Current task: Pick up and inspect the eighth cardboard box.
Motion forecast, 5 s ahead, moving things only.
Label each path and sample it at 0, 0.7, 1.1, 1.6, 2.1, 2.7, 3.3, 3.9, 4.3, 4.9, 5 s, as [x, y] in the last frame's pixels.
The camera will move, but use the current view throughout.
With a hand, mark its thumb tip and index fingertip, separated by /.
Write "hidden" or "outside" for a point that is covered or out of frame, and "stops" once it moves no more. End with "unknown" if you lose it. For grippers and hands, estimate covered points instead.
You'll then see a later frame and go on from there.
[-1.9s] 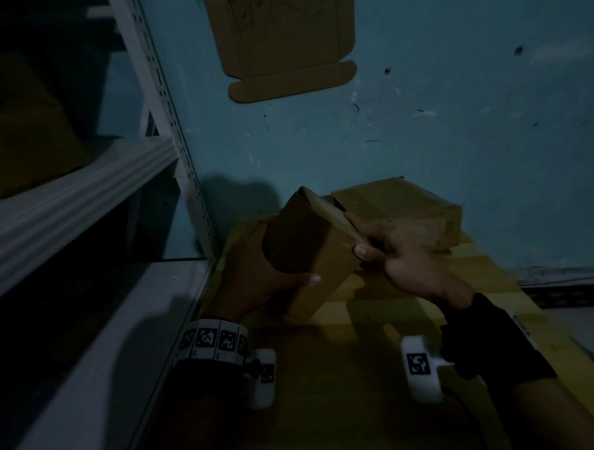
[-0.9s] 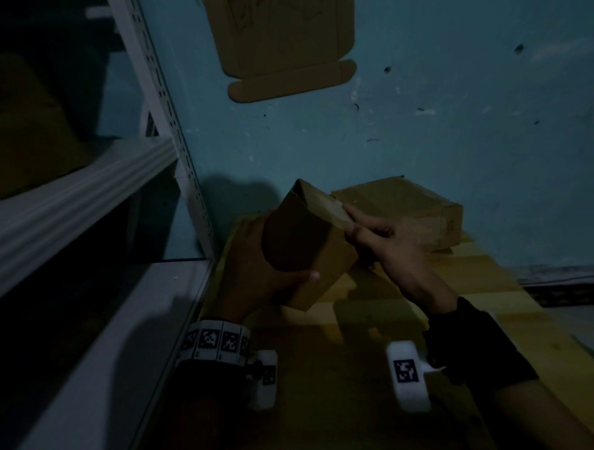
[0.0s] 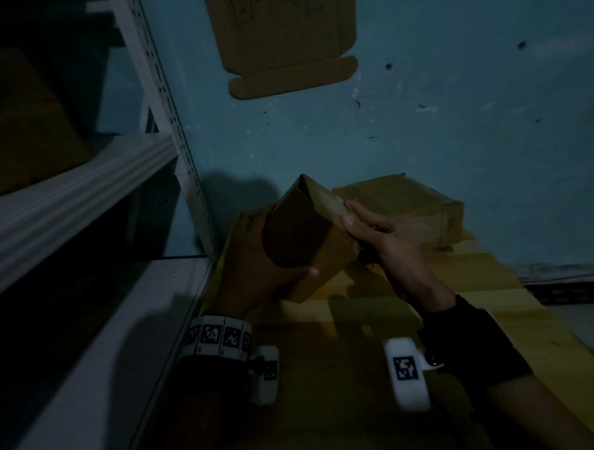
small taped brown cardboard box: [311, 237] [311, 233] [315, 230] [310, 231] [309, 226] [310, 227] [312, 222] [311, 226] stops
left hand: [319, 271]/[275, 204] [316, 271]/[276, 203] [319, 269]/[277, 200] [315, 270]/[275, 203] [312, 270]/[282, 211] [323, 268]/[279, 198] [322, 260]/[277, 191] [318, 264]/[279, 198] stops
right hand: [345, 217]/[341, 198] [349, 235]/[347, 200] [354, 217]/[348, 196] [357, 222]/[350, 196] [360, 222]/[345, 193] [339, 242]/[340, 200] [336, 253]/[343, 189] [335, 256]/[340, 190] [326, 259]/[336, 194] [337, 256]/[342, 197] [337, 257]/[342, 197]

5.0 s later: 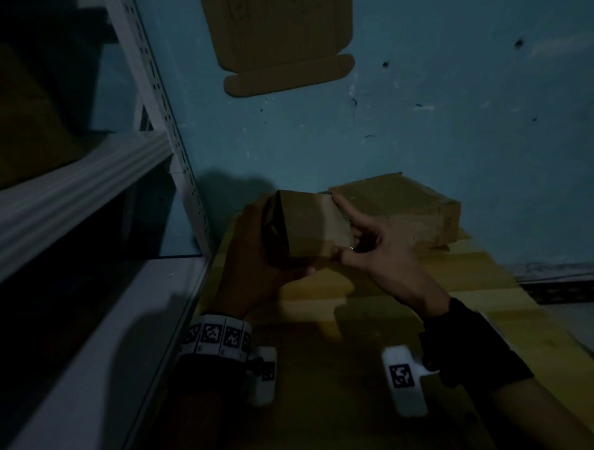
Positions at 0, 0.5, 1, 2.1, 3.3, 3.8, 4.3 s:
left hand: [316, 270]/[275, 199] [319, 267]/[280, 198] [313, 267]/[273, 197] [314, 264]/[273, 198] [314, 275]/[278, 203] [318, 274]/[282, 200] [315, 282]/[286, 199]
right hand: [332, 257]/[337, 196] [336, 248]/[340, 193] [336, 237]/[346, 250] [361, 212]/[351, 252] [365, 226]/[361, 262] [349, 228]/[354, 265] [356, 235]/[354, 269]

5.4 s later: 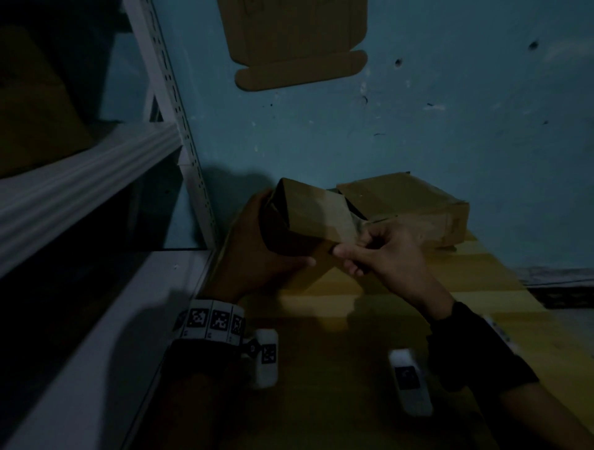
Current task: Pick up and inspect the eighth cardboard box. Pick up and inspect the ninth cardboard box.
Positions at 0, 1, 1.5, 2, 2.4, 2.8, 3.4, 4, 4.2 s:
small taped brown cardboard box: [308, 232] [306, 238] [307, 239] [313, 239] [318, 237] [309, 247] [306, 249] [310, 248] [312, 248]
left hand: [315, 263]/[281, 190] [313, 261]/[280, 195] [318, 259]/[282, 197] [327, 258]/[286, 195] [332, 259]/[292, 191] [329, 255]/[294, 199] [322, 244]/[299, 203] [335, 246]/[301, 199] [336, 247]/[302, 199]
right hand: [341, 251]/[355, 257] [358, 245]/[358, 218] [360, 241]/[363, 233] [361, 241]/[371, 238] [362, 244]/[373, 245] [365, 234]/[369, 239] [347, 235]/[364, 214] [353, 229]/[359, 217] [356, 226]/[362, 225]

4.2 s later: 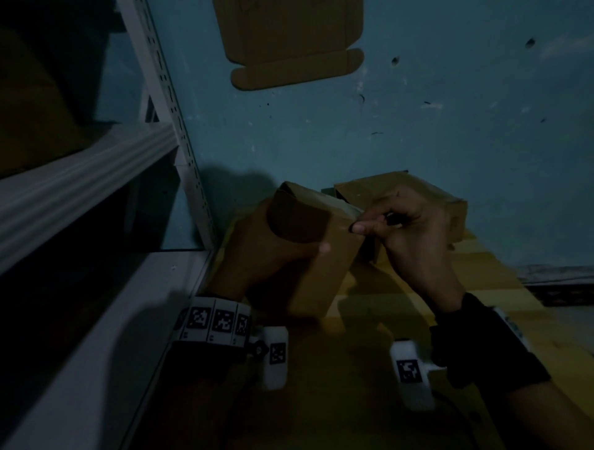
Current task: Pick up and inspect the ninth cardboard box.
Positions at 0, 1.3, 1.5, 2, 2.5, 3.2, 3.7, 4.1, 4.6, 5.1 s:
small taped brown cardboard box: [309, 248] [309, 253] [310, 255] [311, 262] [316, 269] [318, 264] [316, 262] [316, 263] [315, 256] [319, 243]
left hand: [333, 246]/[299, 199] [335, 234]/[305, 206] [331, 234]/[306, 211] [316, 245]/[310, 220] [314, 248]/[310, 226] [323, 247]/[314, 219] [322, 244]/[310, 217] [322, 249]/[310, 220] [318, 264]/[308, 220] [316, 275]/[299, 204]
right hand: [353, 225]/[359, 224] [367, 209]/[376, 217] [372, 212]/[376, 220] [371, 209]/[363, 222] [369, 218]/[367, 225] [384, 211]/[378, 233] [387, 195]/[367, 225] [376, 209]/[373, 228] [382, 210]/[378, 226] [362, 221]/[371, 245]

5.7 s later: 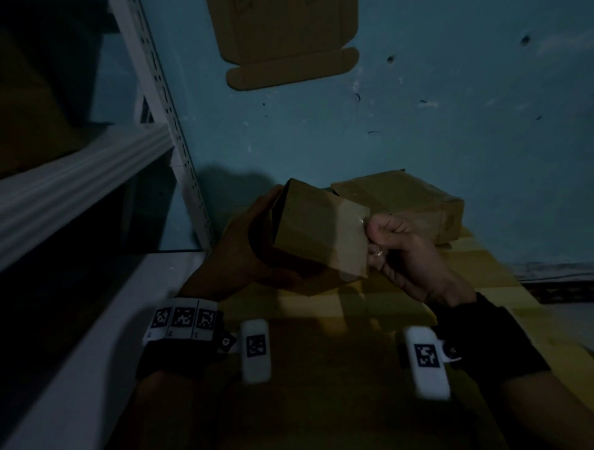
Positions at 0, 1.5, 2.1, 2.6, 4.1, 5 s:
small taped brown cardboard box: [311, 237] [301, 236] [304, 228] [308, 233] [304, 227] [303, 209]
left hand: [303, 280]/[286, 195] [287, 218]/[294, 234] [289, 215]/[285, 223] [307, 212]/[278, 218] [286, 210]/[285, 223] [306, 206]/[278, 207]
right hand: [367, 222]/[375, 242] [330, 255]/[348, 268] [337, 250]/[347, 268] [330, 256]/[355, 278] [331, 242]/[347, 270] [350, 229]/[340, 251]

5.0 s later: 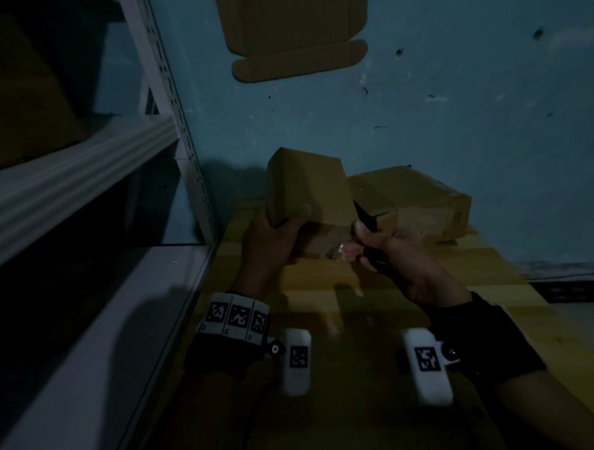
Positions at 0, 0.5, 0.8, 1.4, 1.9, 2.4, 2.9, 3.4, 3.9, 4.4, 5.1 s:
small taped brown cardboard box: [310, 202] [309, 208] [307, 212] [309, 217] [308, 205] [300, 198] [305, 181] [307, 199] [315, 220] [305, 205] [307, 218]
left hand: [313, 199]/[283, 201] [300, 205]/[281, 209] [301, 209]/[285, 217] [296, 207]/[286, 222] [309, 224]/[275, 212] [305, 219]/[272, 203] [302, 222]/[264, 188] [308, 216]/[285, 210] [316, 212]/[295, 221] [295, 205]/[290, 212] [300, 212]/[289, 221]
right hand: [357, 224]/[347, 246] [352, 226]/[355, 242] [348, 230]/[356, 228] [348, 232]/[352, 235] [331, 247]/[359, 254] [343, 243]/[353, 248] [341, 246]/[347, 256] [334, 242]/[349, 257] [335, 248]/[350, 278] [334, 233]/[342, 268] [319, 265]/[349, 270]

